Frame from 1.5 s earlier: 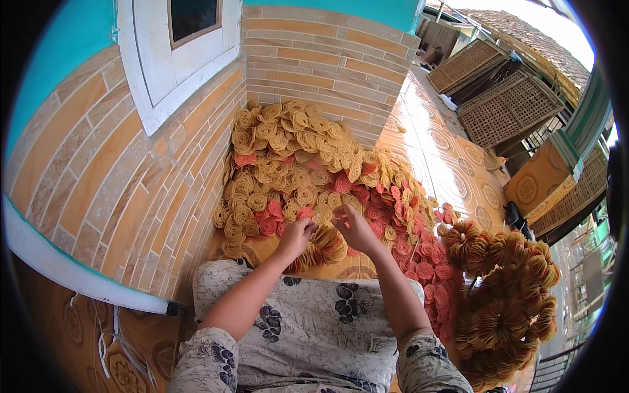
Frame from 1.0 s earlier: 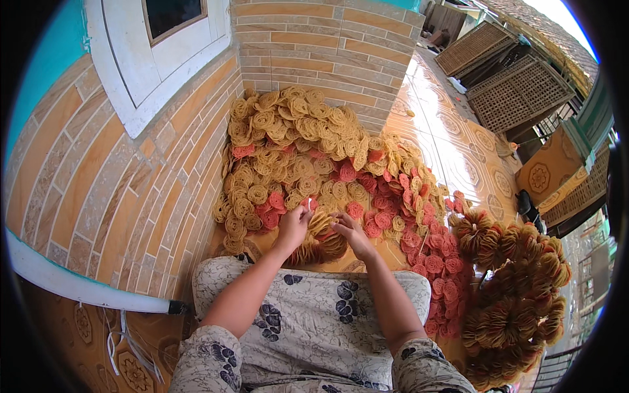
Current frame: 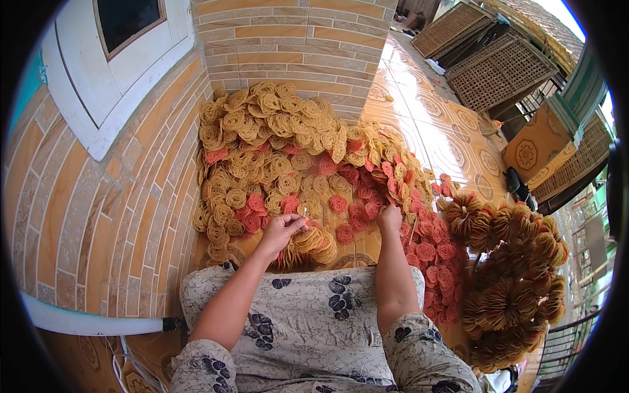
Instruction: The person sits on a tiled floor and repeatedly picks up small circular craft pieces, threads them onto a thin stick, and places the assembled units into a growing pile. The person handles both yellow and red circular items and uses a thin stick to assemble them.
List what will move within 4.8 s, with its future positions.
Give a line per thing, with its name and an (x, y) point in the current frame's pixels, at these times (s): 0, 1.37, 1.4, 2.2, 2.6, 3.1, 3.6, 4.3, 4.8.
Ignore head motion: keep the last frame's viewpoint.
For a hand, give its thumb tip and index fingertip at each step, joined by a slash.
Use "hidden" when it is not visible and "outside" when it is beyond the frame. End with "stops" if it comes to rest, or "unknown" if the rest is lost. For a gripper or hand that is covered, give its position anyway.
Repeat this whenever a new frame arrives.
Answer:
yellow spiral disc: (384, 211) (316, 219) (316, 219) (312, 221) (308, 214) hidden hidden hidden hidden
yellow spiral disc: hidden (380, 225) (380, 225) (380, 225) (380, 225) (380, 225) (376, 222) (321, 213) (317, 223)
left hand: (304, 220)/(307, 222) (309, 223)/(311, 224) (309, 223)/(310, 224) (310, 224)/(312, 224) (301, 209)/(302, 204) (310, 225)/(312, 222) stops
right hand: (381, 211)/(389, 208) (323, 216)/(324, 215) (323, 216)/(324, 215) (321, 216)/(319, 213) (321, 218)/(322, 214) (321, 216)/(321, 215) (380, 223)/(389, 216) (332, 217)/(338, 215) (326, 227)/(326, 217)

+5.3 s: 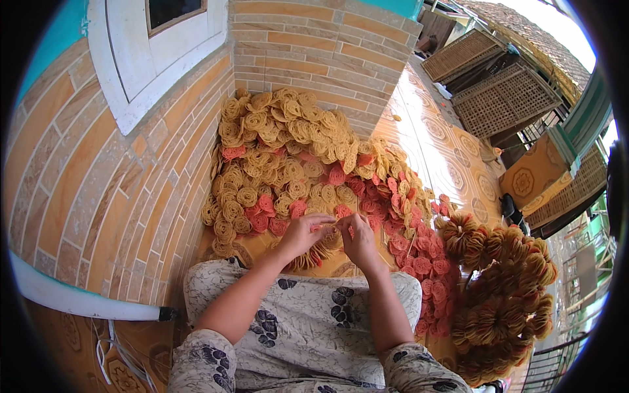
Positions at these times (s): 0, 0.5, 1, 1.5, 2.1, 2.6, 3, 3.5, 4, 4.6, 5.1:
string of yellow and red discs: (311, 253) (310, 250) (299, 261) (295, 259) (296, 257) (296, 258) (296, 257) (304, 259) (299, 258) stops
red spiral disc: hidden hidden (372, 223) (341, 230) (330, 231) (321, 232) (322, 231) (324, 245) (322, 248) hidden hidden
red spiral disc: hidden hidden hidden hidden hidden hidden hidden hidden (410, 234) (338, 225) (326, 229)
left hand: (328, 229)/(331, 220) (316, 225)/(315, 225) (316, 242)/(316, 244) (317, 240)/(317, 240) (322, 236)/(321, 237) (320, 236)/(317, 236) (320, 240)/(319, 239) (319, 242)/(320, 237) (321, 241)/(319, 239) stops
right hand: (344, 225)/(346, 224) (388, 216)/(390, 214) (370, 223)/(378, 222) (344, 230)/(342, 229) (333, 235)/(332, 228) (332, 239)/(331, 230) (333, 237)/(332, 230) (331, 241)/(335, 236) (404, 240)/(408, 236) (343, 227)/(349, 225) (333, 234)/(339, 230)

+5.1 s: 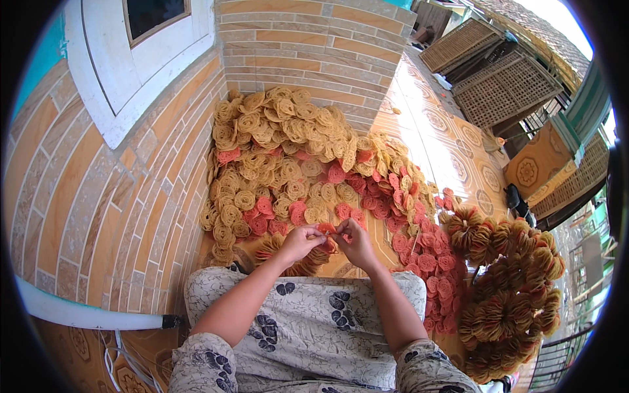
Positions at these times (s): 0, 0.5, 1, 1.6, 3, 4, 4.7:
string of yellow and red discs: (297, 259) (298, 258) (298, 259) (296, 259) (294, 259) (289, 259) (330, 234)
red spiral disc: (326, 230) (327, 231) (344, 222) (338, 228) (326, 236) (329, 245) hidden
left hand: (326, 239)/(324, 238) (326, 238)/(323, 238) (326, 237)/(325, 238) (326, 238)/(326, 237) (324, 236)/(323, 235) (330, 242)/(327, 238) (224, 204)/(228, 204)
right hand: (334, 235)/(340, 230) (333, 238)/(339, 233) (350, 224)/(349, 217) (340, 231)/(345, 222) (335, 235)/(332, 226) (335, 236)/(336, 227) (398, 215)/(399, 218)

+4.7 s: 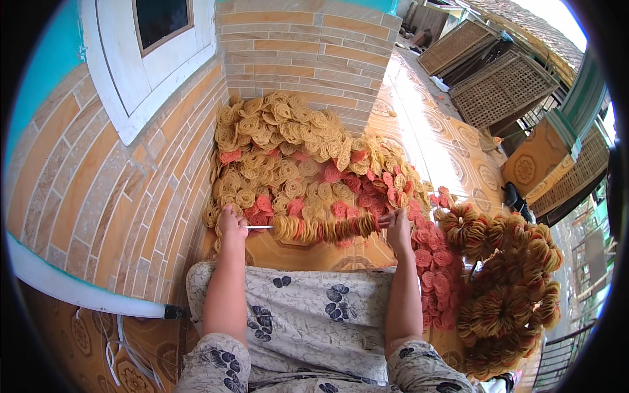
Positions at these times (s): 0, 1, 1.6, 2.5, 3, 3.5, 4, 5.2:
string of yellow and red discs: (326, 230) (316, 235) (308, 231) (306, 233) (308, 244) (307, 243) (307, 240) (308, 249)
left hand: (226, 203)/(230, 203) (244, 230)/(244, 226) (242, 230)/(243, 228) (240, 225)/(242, 226) (241, 232)/(243, 233) (242, 231)/(244, 230) (251, 217)/(254, 215) (315, 227)/(311, 226)
right hand: (391, 211)/(393, 215) (375, 220)/(379, 223) (375, 212)/(375, 212) (373, 236)/(371, 237) (378, 241)/(379, 244) (375, 232)/(371, 238) (364, 220)/(363, 219) (314, 239)/(316, 234)

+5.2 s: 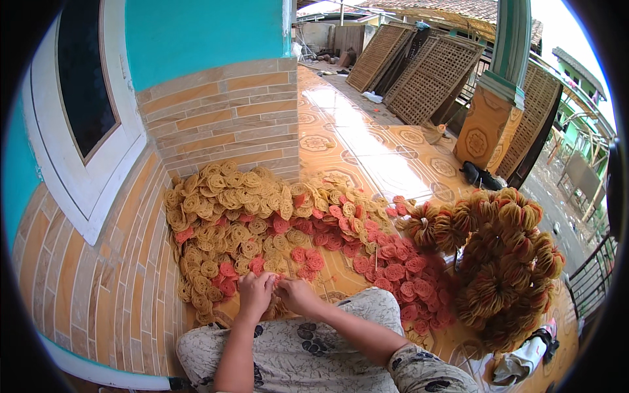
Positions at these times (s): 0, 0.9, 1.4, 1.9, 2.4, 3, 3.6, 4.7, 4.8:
string of yellow and red discs: (275, 300) (287, 285) (292, 288) (299, 280) (306, 288) (295, 294) (288, 299) stops
left hand: (275, 279)/(272, 279) (287, 286)/(281, 282) (287, 297)/(284, 301) (278, 284)/(287, 285) (301, 302)/(300, 313) (287, 283)/(286, 288) (284, 290)/(279, 289) (274, 295)/(272, 296) (273, 294)/(272, 294)
right hand: (278, 289)/(279, 284) (286, 272)/(291, 278) (303, 271)/(307, 276) (308, 266)/(308, 270) (314, 275)/(317, 277) (297, 284)/(297, 281) (286, 289)/(288, 285) (290, 297)/(288, 295) (289, 293)/(287, 292)

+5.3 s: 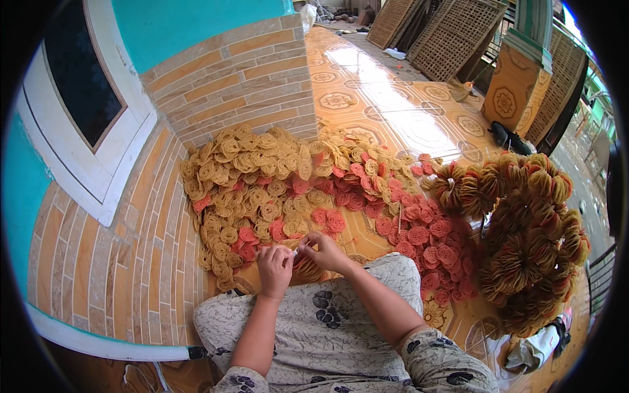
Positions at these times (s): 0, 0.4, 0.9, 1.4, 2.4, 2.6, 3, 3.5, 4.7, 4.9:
string of yellow and red discs: (308, 265) (307, 263) (311, 257) (311, 256) (350, 272) (531, 268) (584, 215) (576, 226) hidden hidden
left hand: (292, 254)/(289, 256) (293, 252)/(289, 255) (305, 266)/(300, 269) (311, 269)/(306, 270) (292, 255)/(322, 260) (308, 263)/(323, 257) (305, 261)/(316, 255) (336, 283)/(337, 267) (319, 296)/(324, 274) (320, 294)/(320, 274)
right hand: (299, 245)/(300, 245) (302, 238)/(311, 242) (318, 231)/(325, 234) (319, 230)/(324, 235) (370, 256)/(370, 228) (522, 273)/(537, 234) (576, 214)/(584, 192) (406, 253)/(402, 245) (313, 271)/(307, 275) (318, 267)/(309, 270)

